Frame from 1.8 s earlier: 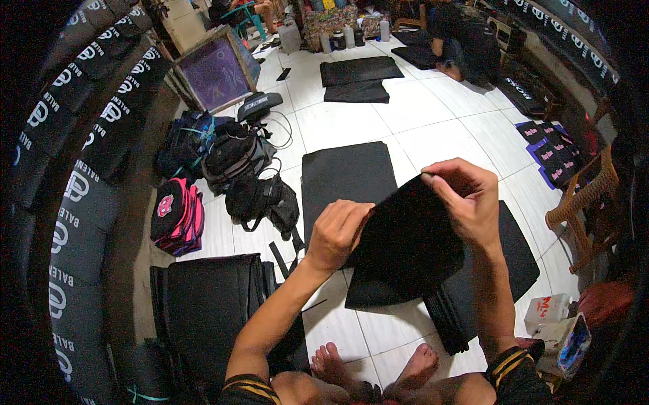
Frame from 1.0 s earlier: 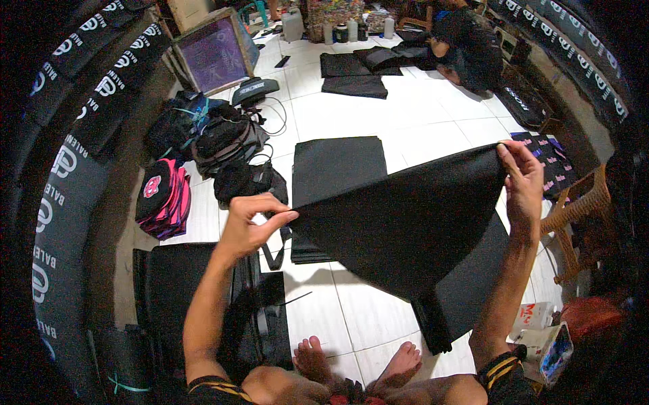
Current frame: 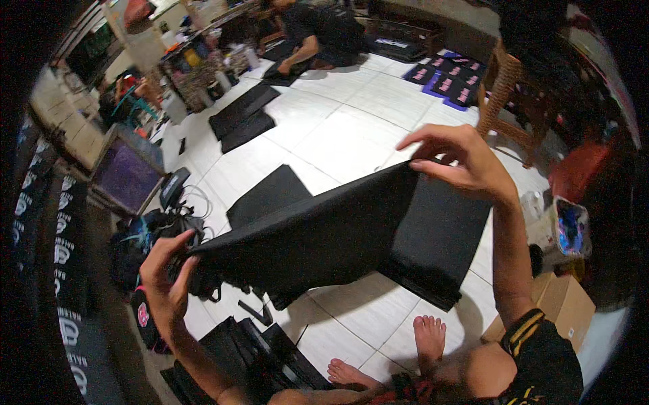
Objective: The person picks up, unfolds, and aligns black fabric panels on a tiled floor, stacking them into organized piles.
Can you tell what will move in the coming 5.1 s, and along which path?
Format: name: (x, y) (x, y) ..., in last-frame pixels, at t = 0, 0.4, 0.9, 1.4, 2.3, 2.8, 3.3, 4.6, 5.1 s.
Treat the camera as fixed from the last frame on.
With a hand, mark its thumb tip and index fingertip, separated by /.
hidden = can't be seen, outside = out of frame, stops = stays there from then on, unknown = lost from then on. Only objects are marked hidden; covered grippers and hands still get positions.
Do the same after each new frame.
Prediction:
black fabric panel: (314, 233) (298, 249) (288, 262) (323, 258) (324, 256) (311, 239) (378, 150) (485, 108) (474, 168)
left hand: (193, 258)/(190, 239) (203, 275)/(200, 259) (205, 298)/(204, 280) (305, 273)/(288, 255) (281, 280)/(277, 277) (230, 267)/(227, 258) (202, 91)/(205, 80) (423, 45)/(425, 40) (403, 130)/(407, 127)
right hand: (419, 167)/(408, 153) (410, 166)/(401, 158) (378, 186)/(364, 177) (345, 212)/(332, 207) (344, 189)/(340, 183) (385, 141)/(381, 134) (510, 78)/(502, 62) (542, 90)/(543, 86) (535, 194)/(535, 187)

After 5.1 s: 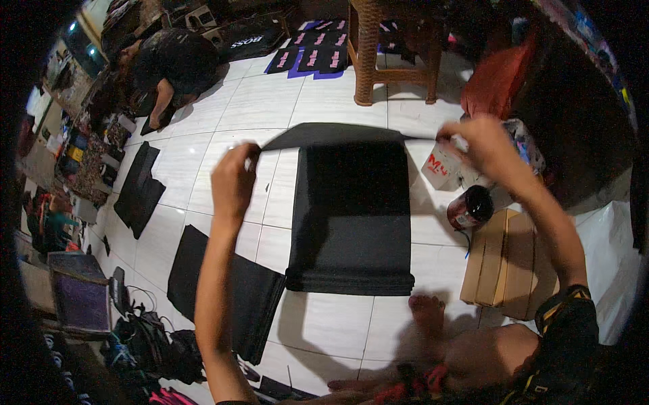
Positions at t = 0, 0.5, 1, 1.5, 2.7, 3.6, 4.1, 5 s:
black fabric panel: (350, 157) (347, 198) (348, 211) (345, 213) (345, 225) (346, 222) (352, 213) (350, 219)
left hand: (251, 156)/(252, 150) (296, 254)/(298, 248) (293, 274)/(295, 267) (302, 282)/(305, 270) (315, 301)/(309, 278) (289, 280)/(289, 268) (309, 262)/(291, 262) (307, 275)/(287, 261)
right hand: (446, 146)/(443, 137) (425, 247)/(423, 241) (421, 278)/(419, 271) (399, 287)/(381, 270) (303, 310)/(307, 277) (411, 275)/(413, 270) (405, 277)/(413, 268) (400, 253)/(415, 231)

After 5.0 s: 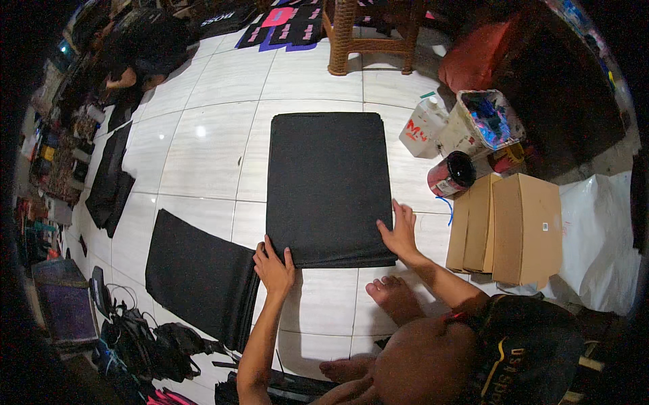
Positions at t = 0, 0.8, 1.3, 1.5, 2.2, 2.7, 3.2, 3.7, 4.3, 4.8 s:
black fabric panel: (329, 188) (332, 185) (330, 184) (329, 186) (314, 199) (308, 200) (317, 190) (326, 183) (320, 194) (289, 237)
left hand: (287, 250)/(264, 237) (290, 251)/(266, 238) (290, 251)/(266, 239) (290, 252)/(271, 236) (308, 275)/(294, 252) (312, 278)/(295, 253) (306, 260)/(295, 251) (307, 259)/(298, 242) (320, 267)/(299, 240) (308, 296)/(280, 272)
right hand: (382, 222)/(397, 199) (377, 125)/(385, 122) (378, 120)/(383, 118) (372, 130)/(380, 121) (309, 287)/(299, 258) (376, 281)/(375, 251) (389, 228)/(393, 219) (377, 212)/(384, 189) (340, 272)/(327, 257) (338, 257)/(333, 237)

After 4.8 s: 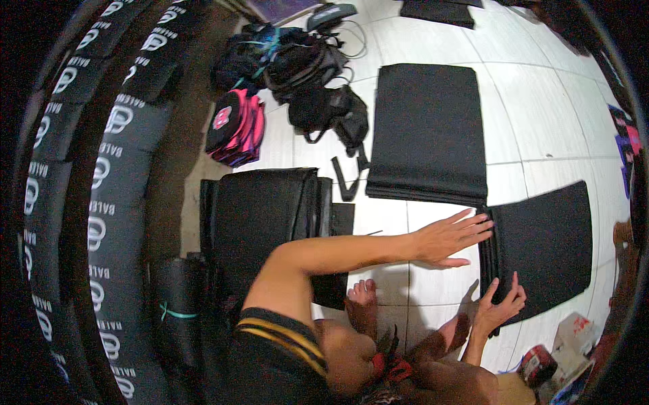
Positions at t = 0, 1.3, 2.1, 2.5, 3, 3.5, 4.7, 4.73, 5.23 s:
black fabric panel: (259, 218) (212, 149) (154, 165) (289, 165) (399, 137) (435, 178) (456, 120) (467, 120) (481, 96)
left hand: (464, 263)/(486, 232) (198, 215)/(177, 182) (291, 168)/(289, 152) (300, 124)/(325, 96) (257, 114)/(318, 57) (278, 114)/(300, 102) (257, 83)/(264, 80) (260, 76)/(266, 76) (276, 57)/(281, 48)
right hand: (496, 281)/(515, 273) (302, 256)/(300, 201) (96, 285)/(84, 101) (186, 116)/(160, 40) outside (530, 43)/(519, 53) (574, 40)/(564, 27) (586, 44)/(572, 26) unknown

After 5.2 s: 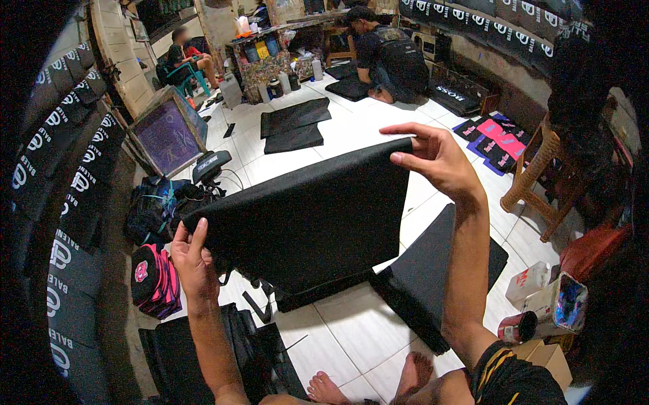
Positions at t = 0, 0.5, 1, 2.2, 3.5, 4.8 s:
black fabric panel: (309, 218) (298, 229) (304, 241) (322, 253) (350, 233) (514, 184)
left hand: (197, 223)/(198, 216) (199, 223)/(195, 216) (199, 236)/(197, 230) (273, 216)/(271, 204) (290, 262)/(287, 256) (473, 120)/(468, 115)
right hand: (391, 161)/(382, 134) (388, 170)/(383, 158) (389, 183)/(386, 170) (339, 178)/(339, 171) (420, 118)/(418, 113) (582, 175)/(582, 168)

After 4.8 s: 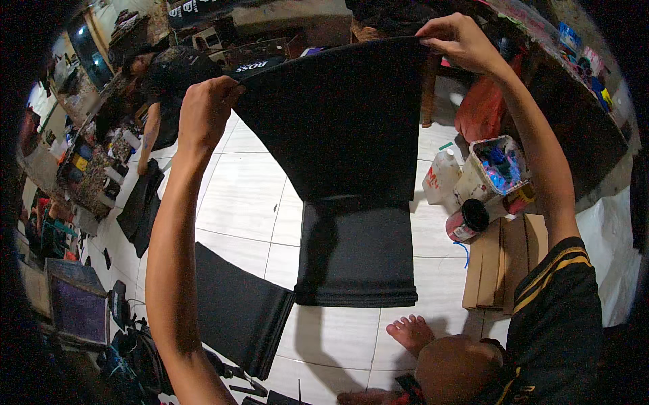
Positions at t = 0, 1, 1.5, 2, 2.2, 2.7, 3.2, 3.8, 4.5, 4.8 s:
black fabric panel: (340, 116) (354, 111) (351, 153) (348, 219) (345, 226) (340, 235) (343, 237) (332, 246) (351, 241) (353, 240)
left hand: (241, 91)/(235, 91) (273, 50)/(275, 45) (267, 168)/(273, 157) (307, 277)/(309, 272) (303, 290)/(308, 284) (307, 293)/(305, 289) (314, 304)/(311, 289) (312, 308)/(315, 296) stops
right hand: (425, 42)/(420, 36) (435, 45)/(429, 38) (456, 144)/(444, 132) (426, 269)/(425, 265) (420, 283)/(418, 279) (401, 290)/(393, 279) (396, 308)/(391, 288) (352, 319)/(339, 287) (377, 329)/(380, 297) (401, 319)/(403, 295)

